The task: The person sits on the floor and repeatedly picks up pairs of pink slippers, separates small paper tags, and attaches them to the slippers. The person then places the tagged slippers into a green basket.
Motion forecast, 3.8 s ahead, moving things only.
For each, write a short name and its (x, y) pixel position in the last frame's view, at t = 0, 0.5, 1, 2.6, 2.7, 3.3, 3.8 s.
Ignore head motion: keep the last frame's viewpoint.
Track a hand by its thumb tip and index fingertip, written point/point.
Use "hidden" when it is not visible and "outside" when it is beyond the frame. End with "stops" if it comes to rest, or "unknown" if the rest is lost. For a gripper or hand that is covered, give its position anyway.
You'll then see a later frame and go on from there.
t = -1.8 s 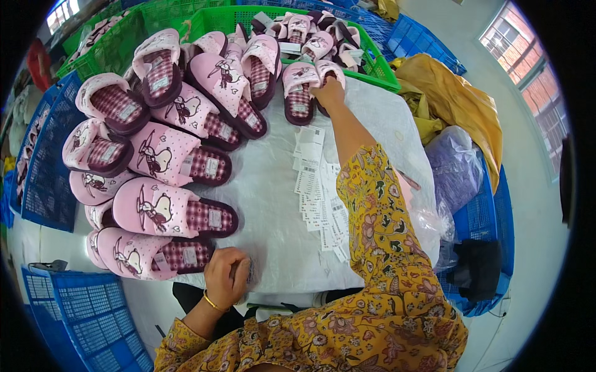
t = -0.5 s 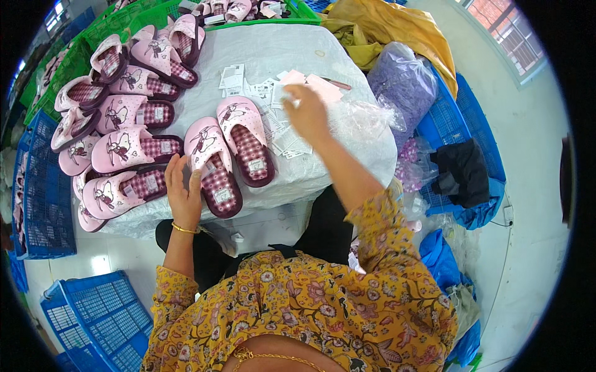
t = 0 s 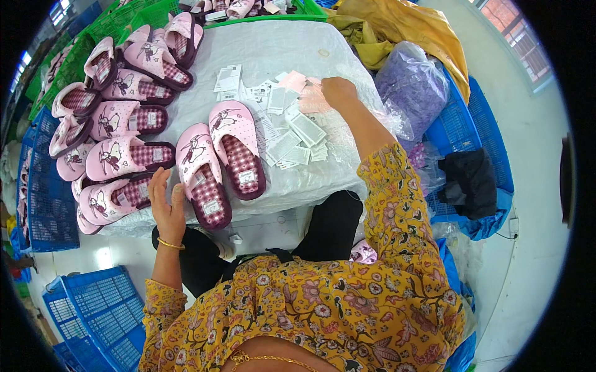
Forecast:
pink paper hang tag: hidden hidden hidden (344, 118) (340, 112) (332, 206) (333, 251)
needle with thread: hidden hidden (336, 80) (342, 231) (344, 229) (325, 247) (327, 204)
left hand: (179, 186)/(169, 173) (173, 187)/(162, 172) (188, 179)/(176, 162) (342, 119)/(340, 128) (336, 113)/(338, 124) (328, 211)/(328, 215) (328, 254)/(315, 254)
right hand: (327, 91)/(327, 88) (323, 90)/(323, 90) (327, 90)/(327, 88) (344, 242)/(332, 248) (348, 239)/(336, 245) (329, 254)/(321, 249) (336, 206)/(321, 200)

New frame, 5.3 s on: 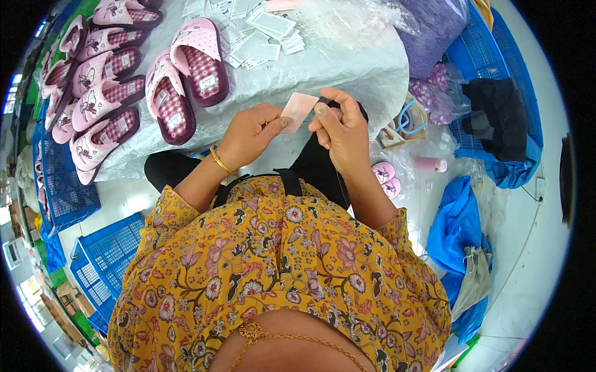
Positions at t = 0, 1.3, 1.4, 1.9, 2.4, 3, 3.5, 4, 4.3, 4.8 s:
pink paper hang tag: (297, 113) (304, 119) (303, 118) (295, 116) (296, 112) (299, 115) (303, 122) (300, 137) (297, 142) (298, 128)
needle with thread: (323, 105) (311, 114) (309, 113) (302, 114) (306, 113) (304, 116) (306, 121) (301, 134) (295, 132) (292, 105)
left hand: (284, 122)/(286, 122) (301, 126)/(310, 117) (299, 125)/(307, 116) (299, 119)/(300, 117) (297, 114)/(300, 111) (298, 120)/(302, 114) (298, 123)/(302, 116) (295, 132)/(298, 132) (288, 126)/(285, 126) (280, 86)/(277, 85)
right hand: (321, 105)/(319, 99) (319, 107)/(319, 107) (317, 107)/(318, 106) (306, 114)/(307, 107) (307, 120)/(312, 116) (304, 122)/(311, 115) (307, 125)/(310, 120) (302, 137)/(304, 134) (304, 143)/(308, 129) (295, 109)/(296, 107)

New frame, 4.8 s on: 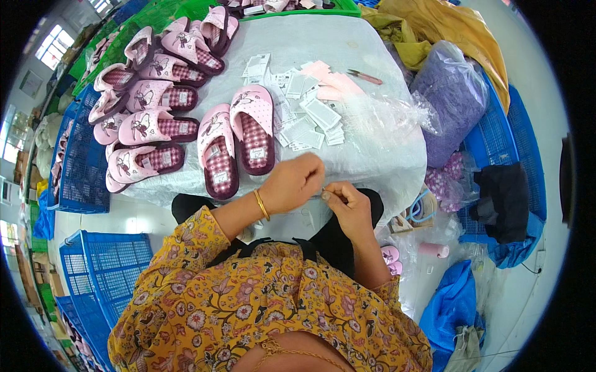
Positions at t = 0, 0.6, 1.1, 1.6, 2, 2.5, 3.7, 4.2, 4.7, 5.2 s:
pink paper hang tag: (324, 210) (327, 197) (327, 204) (328, 201) (321, 195) (339, 182) hidden (315, 210) stops
white folded barcode tag: (256, 65) (256, 65) (266, 64) (266, 62) (265, 39) (293, 74) (302, 177) (295, 198) (292, 202) (293, 205)
needle with thread: (323, 190) (333, 193) (334, 200) (334, 201) (340, 182) (308, 93) (309, 174) (316, 174) (312, 171) (309, 172)
left hand: (318, 174)/(316, 172) (255, 68)/(243, 64) (267, 67)/(254, 56) (272, 54)/(264, 52) (268, 17)/(264, 20) (284, 31)/(286, 37) (303, 181)/(303, 176) (295, 172)/(299, 170) (300, 178)/(301, 178) (302, 181)/(302, 180)
right hand: (325, 195)/(326, 192) (333, 197)/(334, 196) (335, 202)/(336, 201) (335, 204)/(336, 204) (339, 183)/(341, 183) (309, 99)/(311, 98) (314, 175)/(318, 168) (317, 177)/(321, 174) (313, 175)/(318, 172) (310, 175)/(314, 171)

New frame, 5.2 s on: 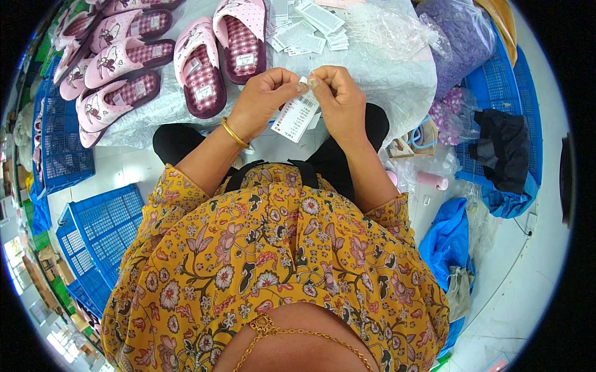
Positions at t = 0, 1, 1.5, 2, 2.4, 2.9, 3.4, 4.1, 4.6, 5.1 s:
white folded barcode tag: (296, 113) (296, 109) (296, 110) (296, 109) (292, 102) (300, 96) (300, 112) (313, 115) (307, 120) (307, 119)
white and grey paper tag: hidden hidden hidden hidden hidden hidden (302, 41) (302, 41) (294, 42) (309, 99)
needle with thread: (310, 78) (306, 72) (304, 72) (303, 78) (312, 85) (307, 93) (304, 110) (313, 103) (319, 97) (306, 79)
left hand: (303, 88)/(302, 88) (303, 91)/(297, 101) (302, 87)/(296, 102) (301, 89)/(295, 100) (296, 90)/(291, 96) (297, 94)/(292, 95) (297, 101)/(298, 108) (289, 62)/(282, 43) (269, 44)/(272, 35) (278, 76)/(292, 63)
right hand: (312, 82)/(316, 78) (308, 77)/(311, 73) (306, 76)/(310, 73) (305, 78)/(308, 75) (312, 91)/(316, 80) (308, 96)/(309, 85) (305, 114)/(306, 108) (314, 108)/(314, 103) (322, 102)/(323, 98) (311, 82)/(308, 79)

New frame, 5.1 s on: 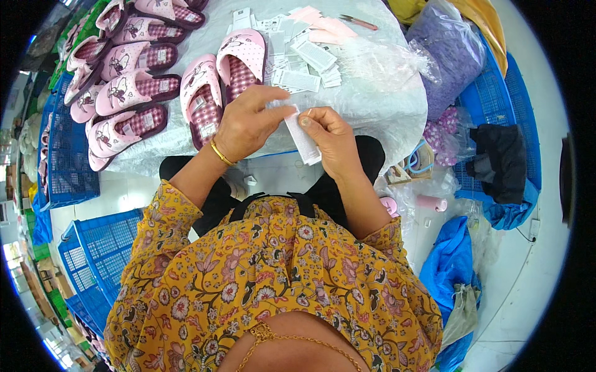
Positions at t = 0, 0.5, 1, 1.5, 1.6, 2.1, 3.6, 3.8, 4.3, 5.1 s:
white folded barcode tag: (303, 154) (302, 153) (286, 161) (306, 165) (307, 166) hidden (319, 144) (318, 143) (313, 146) (301, 152)
white and grey paper tag: (304, 136) (286, 129) (292, 127) (297, 138) (296, 141) (295, 143) hidden hidden hidden hidden
small white printed label: hidden hidden hidden hidden hidden hidden (269, 28) (268, 22) (268, 12) (303, 85)
needle with thread: (301, 116) (306, 119) (298, 127) (303, 130) (302, 135) (301, 136) (328, 140) (327, 139) (315, 135) (300, 97)
left hand: (275, 116)/(287, 104) (285, 124)/(282, 121) (287, 129)/(287, 122) (291, 137)/(293, 131) (293, 134)/(295, 133) (294, 130)/(292, 130) (265, 33)/(260, 27) (265, 24)/(259, 20) (264, 6)/(263, 7) (290, 89)/(294, 79)
right hand: (306, 119)/(303, 116) (304, 129)/(309, 115) (296, 138)/(303, 113) (302, 139)/(305, 129) (301, 143)/(305, 135) (303, 143)/(309, 129) (328, 143)/(327, 140) (328, 143)/(328, 142) (317, 137)/(318, 133) (298, 101)/(309, 79)

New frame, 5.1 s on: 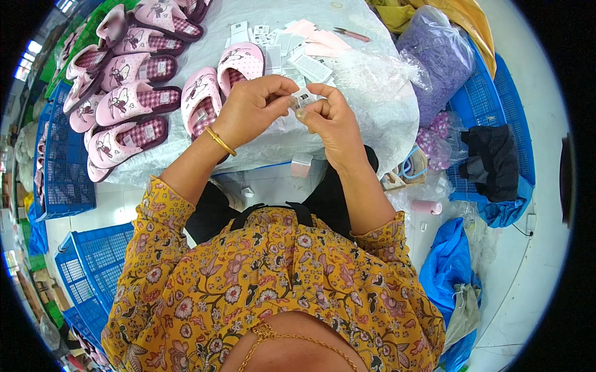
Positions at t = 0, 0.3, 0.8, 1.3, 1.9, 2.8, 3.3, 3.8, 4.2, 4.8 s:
pink slipper with plaid insole: (201, 102) (201, 102) (201, 102) (201, 102) (201, 102) (201, 102) (201, 102) (201, 102) (209, 119) (211, 119)
pink slipper with plaid insole: (240, 69) (240, 69) (240, 69) (240, 69) (249, 83) (249, 81) (249, 79) (243, 77) stops
pink paper hang tag: (300, 169) (296, 171) (293, 169) (267, 175) (244, 162) (249, 162) (251, 160) (247, 146) (266, 157) (264, 157)
white folded barcode tag: (302, 162) (300, 164) (291, 163) (269, 168) (252, 161) (258, 158) (260, 157) hidden hidden hidden
small white printed label: (303, 98) (304, 104) (292, 135) hidden hidden hidden hidden hidden hidden hidden
needle with thread: (300, 109) (299, 110) (297, 138) (272, 132) (241, 99) (243, 94) (243, 89) (232, 77) (229, 111) (233, 112)
left hand: (290, 102)/(293, 92) (292, 109)/(296, 98) (282, 132)/(281, 130) (242, 108)/(245, 100) (230, 86)/(235, 86) (235, 87)/(241, 85) (232, 86)/(236, 82) (207, 84)/(205, 80) (217, 116)/(224, 100) (219, 116)/(227, 98)
right hand: (299, 113)/(308, 91) (299, 114)/(306, 99) (301, 141)/(307, 129) (271, 133)/(273, 129) (241, 106)/(249, 88) (242, 101)/(251, 89) (240, 96)/(249, 87) (235, 80)/(236, 76) (230, 120)/(233, 101) (233, 121)/(235, 102)

